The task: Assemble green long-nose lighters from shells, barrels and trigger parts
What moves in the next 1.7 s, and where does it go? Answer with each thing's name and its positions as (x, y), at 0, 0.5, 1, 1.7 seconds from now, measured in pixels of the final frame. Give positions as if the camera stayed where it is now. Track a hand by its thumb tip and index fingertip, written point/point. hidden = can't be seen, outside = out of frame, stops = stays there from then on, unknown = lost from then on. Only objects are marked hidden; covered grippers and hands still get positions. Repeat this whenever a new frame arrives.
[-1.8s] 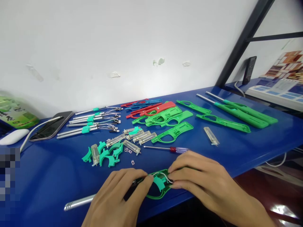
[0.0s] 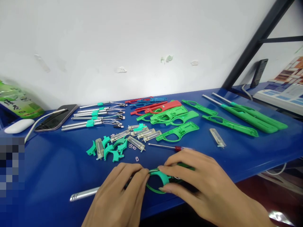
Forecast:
green lighter shell with metal barrel and trigger: (157, 180) (158, 180) (161, 180) (166, 179)
left hand: (138, 180)/(151, 172) (136, 180)/(149, 171) (146, 184)/(162, 174) (156, 192)/(165, 175)
right hand: (163, 185)/(158, 174) (171, 186)/(165, 164) (185, 176)/(176, 179) (183, 184)/(182, 187)

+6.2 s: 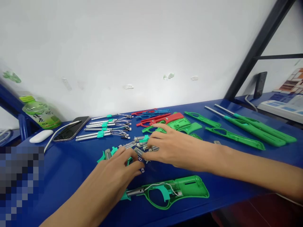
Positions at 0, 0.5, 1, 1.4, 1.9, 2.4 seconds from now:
clear plastic fuel tank: (141, 154) (142, 153) (140, 154) (154, 144) stops
small pale pink lever clip: (143, 170) (133, 159) (120, 143) (134, 142) (144, 147) (143, 147)
left hand: (132, 166)/(140, 170) (127, 163)/(136, 169) (115, 143)/(119, 137) (136, 141)/(132, 144) (145, 145)/(141, 146) (146, 144)/(143, 143)
right hand: (158, 153)/(146, 157) (144, 153)/(147, 159) (139, 148)/(138, 152) (146, 151)/(147, 147) (148, 148)/(147, 145) (149, 148)/(148, 144)

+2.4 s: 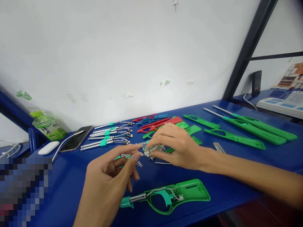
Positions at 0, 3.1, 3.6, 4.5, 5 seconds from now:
green lighter shell with metal barrel and trigger: (161, 199) (170, 194) (171, 193) stops
clear plastic fuel tank: (154, 149) (188, 186) (192, 173) (184, 181) (183, 182)
small pale pink lever clip: (142, 153) (185, 190) (187, 175) (179, 181) (179, 182)
left hand: (145, 151)/(143, 150) (159, 192)/(169, 177) (160, 185)/(169, 179) (182, 188)/(177, 179) (163, 189)/(172, 184)
right hand: (148, 154)/(148, 150) (179, 178)/(173, 179) (188, 174)/(189, 173) (182, 186)/(180, 181) (183, 188)/(181, 184)

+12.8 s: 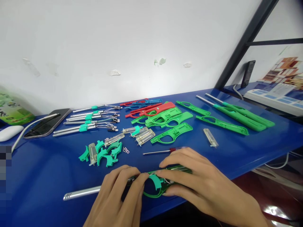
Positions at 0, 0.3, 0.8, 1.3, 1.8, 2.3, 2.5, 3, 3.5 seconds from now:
left hand: (135, 188)/(148, 176) (132, 190)/(146, 177) (133, 188)/(147, 175) (140, 187)/(153, 173) (137, 186)/(154, 176) (140, 191)/(157, 172) (159, 195)/(163, 176) (155, 190)/(164, 176) (158, 191)/(156, 174)
right hand: (165, 191)/(157, 178) (165, 192)/(157, 180) (172, 186)/(163, 174) (185, 172)/(173, 170) (186, 172)/(170, 173) (186, 173)/(169, 173) (183, 175)/(170, 173) (182, 176)/(169, 173) (180, 174)/(181, 177)

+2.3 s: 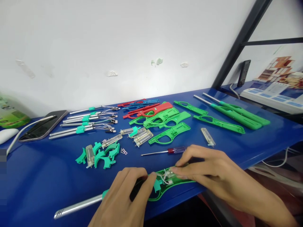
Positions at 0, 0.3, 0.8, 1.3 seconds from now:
left hand: (138, 192)/(155, 173) (157, 196)/(161, 176) (153, 191)/(162, 176) (156, 192)/(154, 175)
right hand: (183, 173)/(167, 173) (180, 175)/(167, 173) (180, 176)/(167, 173) (177, 174)/(178, 177)

